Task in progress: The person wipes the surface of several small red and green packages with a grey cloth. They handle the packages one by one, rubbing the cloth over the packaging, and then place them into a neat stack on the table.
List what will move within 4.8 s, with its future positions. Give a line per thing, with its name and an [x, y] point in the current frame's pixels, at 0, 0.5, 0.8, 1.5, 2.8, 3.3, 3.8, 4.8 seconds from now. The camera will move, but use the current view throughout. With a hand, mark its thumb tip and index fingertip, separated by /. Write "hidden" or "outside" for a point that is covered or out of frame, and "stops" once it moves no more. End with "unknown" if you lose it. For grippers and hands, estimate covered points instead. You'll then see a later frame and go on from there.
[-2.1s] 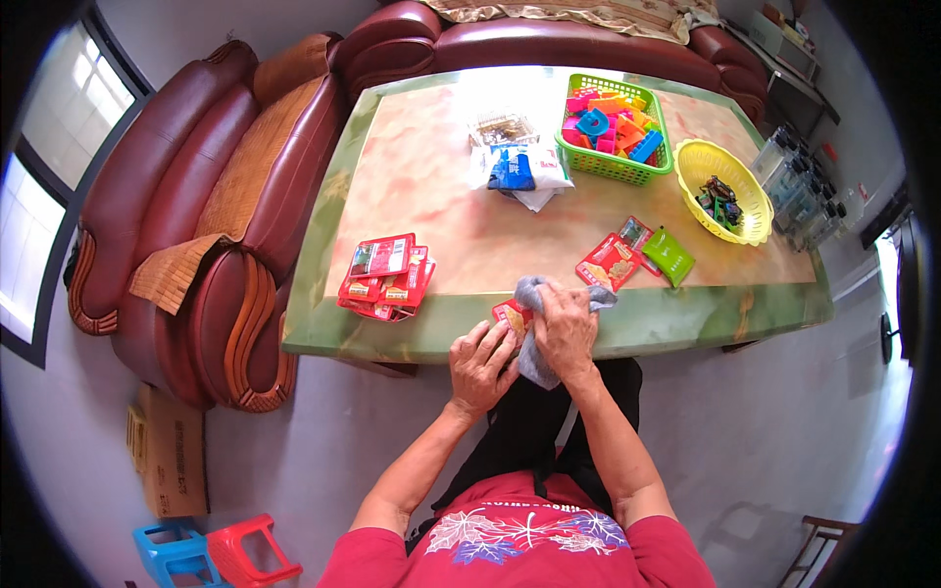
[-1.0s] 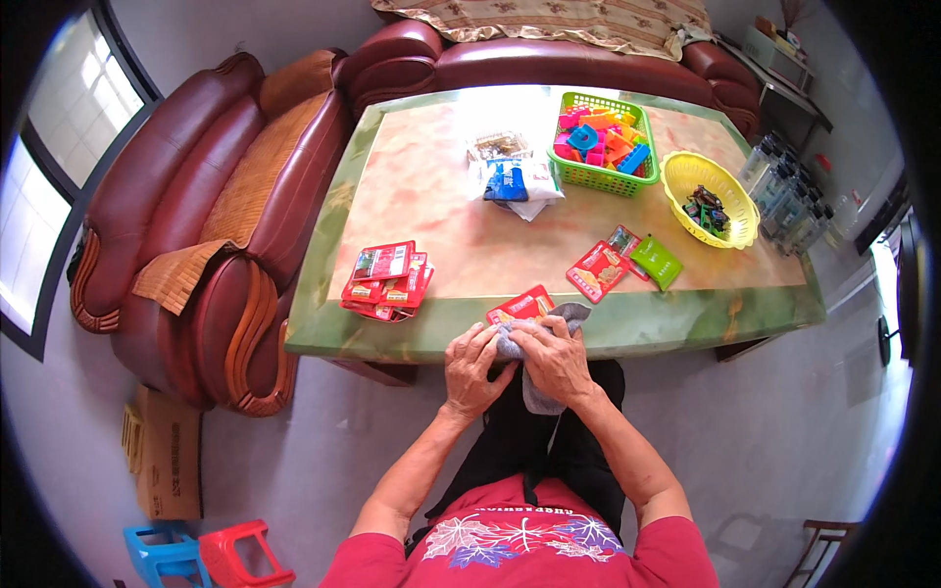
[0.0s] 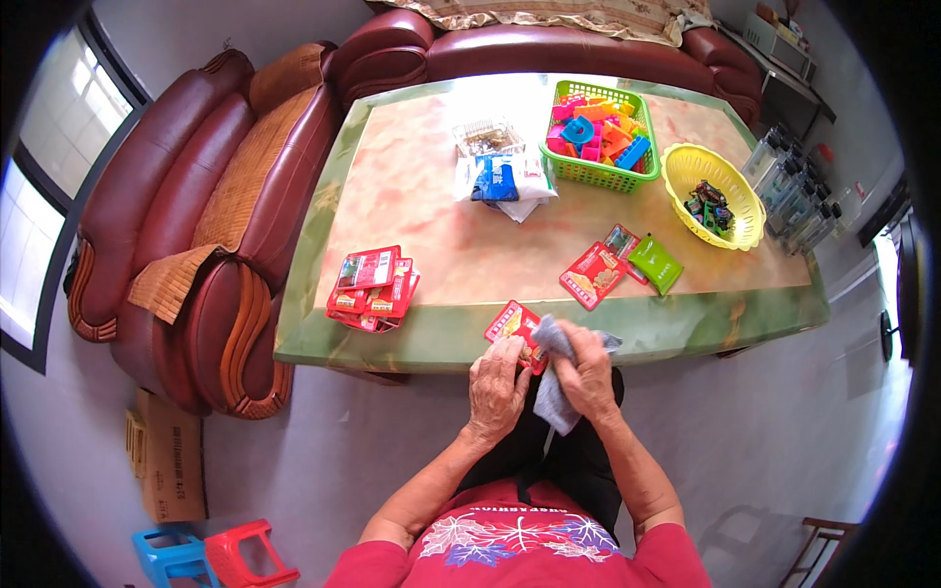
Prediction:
grey cloth: [560, 370] [525, 320] [556, 352] [538, 318] [573, 335] [504, 331] [494, 346] [551, 350]
red snack packet: [518, 334] [516, 347] [523, 331] [506, 328] [492, 325] [474, 326] [461, 319] [453, 313]
left hand: [531, 371]/[525, 343] [540, 385]/[530, 362] [533, 375]/[528, 356] [506, 352]/[504, 349] [474, 315]/[468, 303] [454, 318]/[453, 312] [454, 320]/[457, 315] [412, 317]/[412, 309]
right hand: [555, 356]/[552, 326] [511, 323]/[499, 309] [545, 355]/[530, 342] [528, 303]/[515, 282] [563, 335]/[565, 302] [493, 323]/[486, 298] [488, 346]/[472, 321] [551, 349]/[533, 326]

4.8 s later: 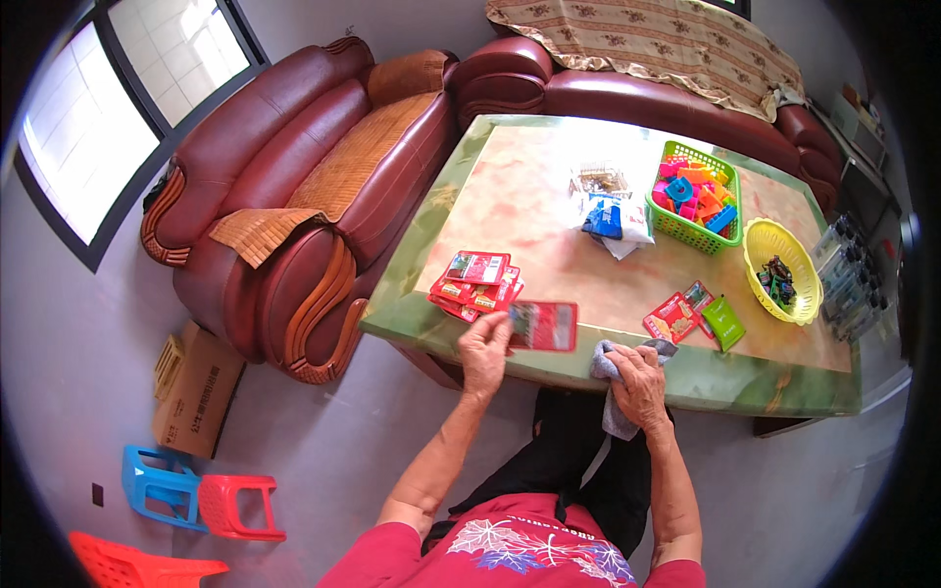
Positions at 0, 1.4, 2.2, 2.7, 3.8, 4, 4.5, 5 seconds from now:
grey cloth: [619, 379] [618, 386] [655, 406] [623, 352] [637, 364] [645, 398] [635, 382] [661, 374]
red snack packet: [544, 325] [481, 292] stops
red snack packet: [670, 319] [670, 319] [641, 343] [611, 347] [615, 354] [624, 362] [612, 358] [624, 367]
left hand: [506, 319]/[507, 313] [550, 321]/[547, 309] [609, 387]/[624, 368] [601, 398]/[607, 382] [608, 386]/[606, 372] [608, 374]/[607, 364] [610, 400]/[615, 384] [609, 398]/[615, 377]
right hand: [618, 380]/[609, 354] [611, 384]/[608, 359] [651, 401]/[660, 376] [618, 342]/[624, 325] [632, 357]/[646, 335] [637, 397]/[649, 369] [627, 381]/[625, 358] [656, 363]/[660, 346]

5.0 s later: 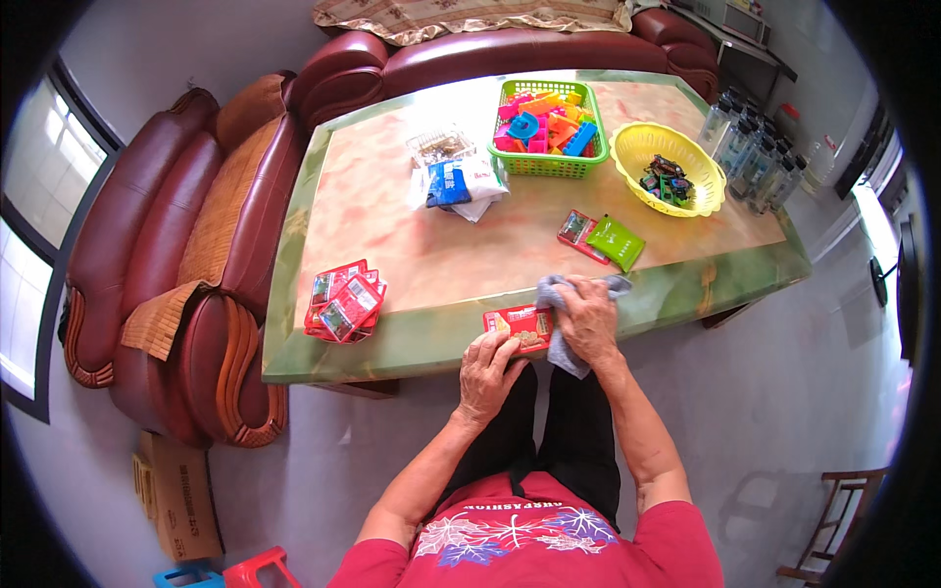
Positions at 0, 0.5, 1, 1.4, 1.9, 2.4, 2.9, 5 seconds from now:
grey cloth: [568, 318] [545, 330] [507, 307] [501, 345] [505, 319] [559, 342] [547, 305] [501, 338]
red snack packet: [519, 328] [496, 322] [484, 330] [496, 307] [482, 325] [498, 320] [499, 320] [477, 331]
left hand: [522, 361]/[517, 340] [480, 314]/[492, 317] [461, 310]/[489, 315] [439, 303]/[489, 312] [470, 322]/[484, 325] [486, 322]/[497, 319] [488, 322]/[496, 320] [451, 309]/[486, 321]
right hand: [559, 309]/[556, 290] [540, 319]/[537, 293] [496, 309]/[489, 288] [492, 345]/[478, 319] [498, 312]/[492, 290] [547, 338]/[541, 307] [538, 294]/[529, 265] [495, 333]/[478, 314]

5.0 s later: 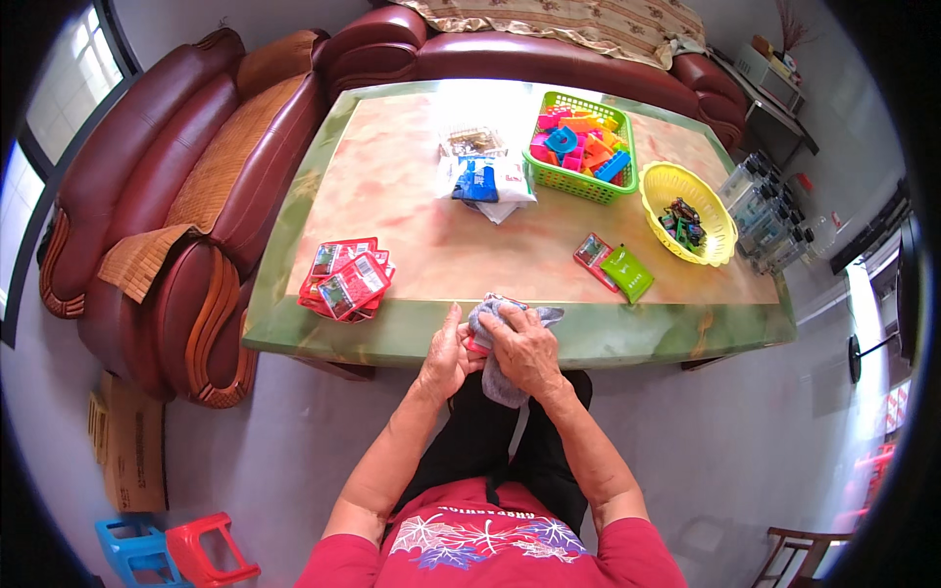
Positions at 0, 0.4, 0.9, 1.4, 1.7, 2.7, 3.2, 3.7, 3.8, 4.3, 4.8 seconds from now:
grey cloth: [503, 344] [528, 374] [564, 342] [509, 334] [528, 323] [497, 334] [543, 327] [541, 329] [542, 331] [539, 332] [591, 334]
red snack packet: [481, 332] [501, 325] [495, 326] [496, 331] [496, 333] [468, 332] [446, 317] [326, 273] stops
left hand: [457, 305]/[488, 323] [491, 326]/[494, 321] [484, 320]/[490, 323] [487, 325]/[493, 328] [488, 326]/[493, 323] [477, 355]/[478, 352] [437, 322]/[430, 314] [317, 263]/[308, 265] [320, 265]/[307, 268] [325, 276]/[308, 277] [447, 266]/[435, 248]
right hand: [498, 338]/[485, 315] [511, 363]/[500, 335] [559, 328]/[555, 306] [501, 323]/[488, 302] [526, 314]/[519, 289] [486, 321]/[480, 300] [540, 318]/[539, 295] [539, 320]/[540, 296] [540, 321]/[541, 298] [537, 323]/[539, 298] [584, 325]/[591, 304]

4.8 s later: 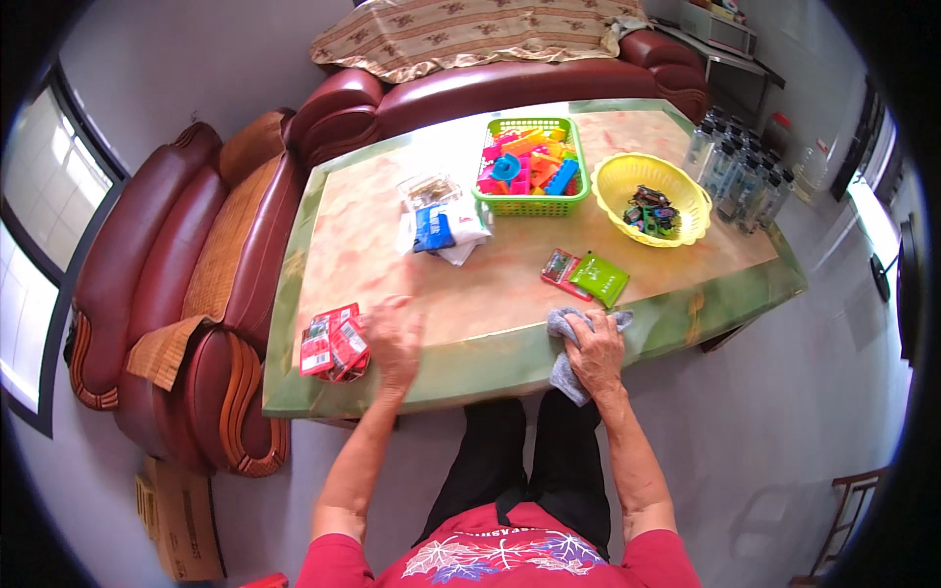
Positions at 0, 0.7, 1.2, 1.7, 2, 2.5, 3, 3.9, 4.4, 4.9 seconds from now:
grey cloth: [575, 347] [593, 357] [590, 356] [507, 355] [507, 330] [583, 353] [582, 280] [497, 370] [537, 381] [483, 349]
green packet: [598, 279] [587, 296] [511, 343] [480, 356] [486, 340] [514, 338] [506, 293] [494, 291] stops
red snack packet: [565, 272] [565, 272] [565, 272] [565, 272] [565, 272] [565, 272] [562, 272] [519, 322] [492, 353] [493, 355]
left hand: [420, 317]/[405, 303] [559, 329]/[574, 308] [499, 373]/[500, 355] [495, 384]/[492, 369] [502, 376]/[497, 363] [508, 368]/[504, 355] [516, 338]/[500, 309] [481, 391]/[473, 372] [476, 380]/[470, 361] [478, 379]/[471, 362]
right hand: [567, 340]/[568, 318] [586, 355]/[591, 332] [587, 349]/[593, 324] [496, 349]/[493, 329] [501, 327]/[496, 314] [577, 353]/[567, 333] [575, 270]/[582, 247] [485, 373]/[477, 353] [526, 387]/[508, 373] [473, 349]/[463, 335]

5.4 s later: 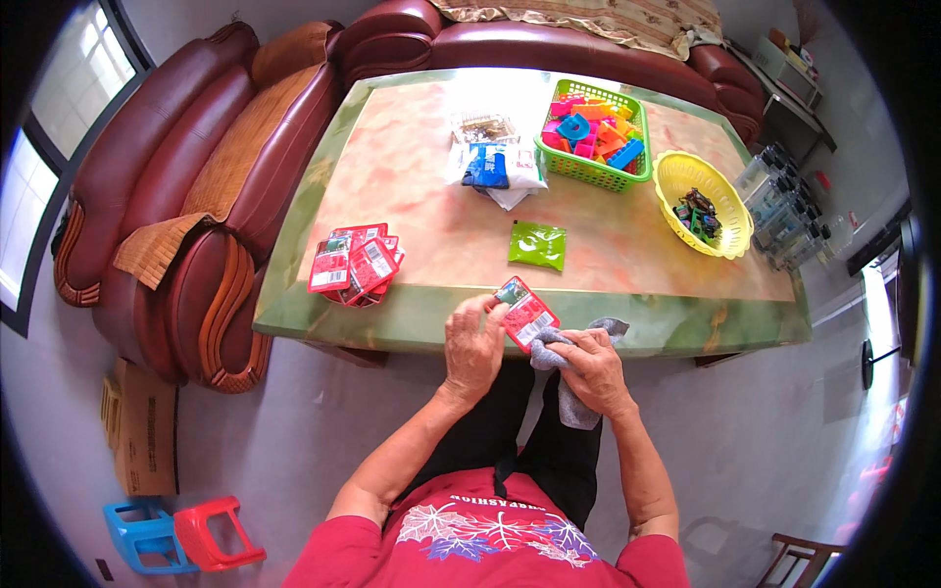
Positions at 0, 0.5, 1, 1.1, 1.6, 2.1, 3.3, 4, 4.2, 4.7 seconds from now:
grey cloth: [573, 365] [530, 324] [542, 325] [544, 327] [544, 320] [556, 314] [570, 336] [510, 322] [529, 305] [511, 305]
red snack packet: [525, 313] [521, 307] [518, 302] [519, 303] [512, 308] [521, 317] [524, 315] [478, 315] [489, 310] [478, 321]
left hand: [508, 333]/[510, 309] [523, 365]/[524, 346] [527, 359]/[528, 348] [525, 360]/[528, 350] [526, 359]/[527, 350] [528, 358]/[528, 350] [521, 349]/[524, 345] [477, 309]/[478, 324] stops
right hand: [566, 364]/[553, 343] [520, 323]/[507, 306] [532, 327]/[517, 313] [533, 332]/[518, 316] [541, 321]/[526, 299] [552, 313]/[546, 286] [559, 335]/[551, 314] [500, 310]/[499, 290] [521, 295]/[522, 275] [498, 300]/[497, 279]

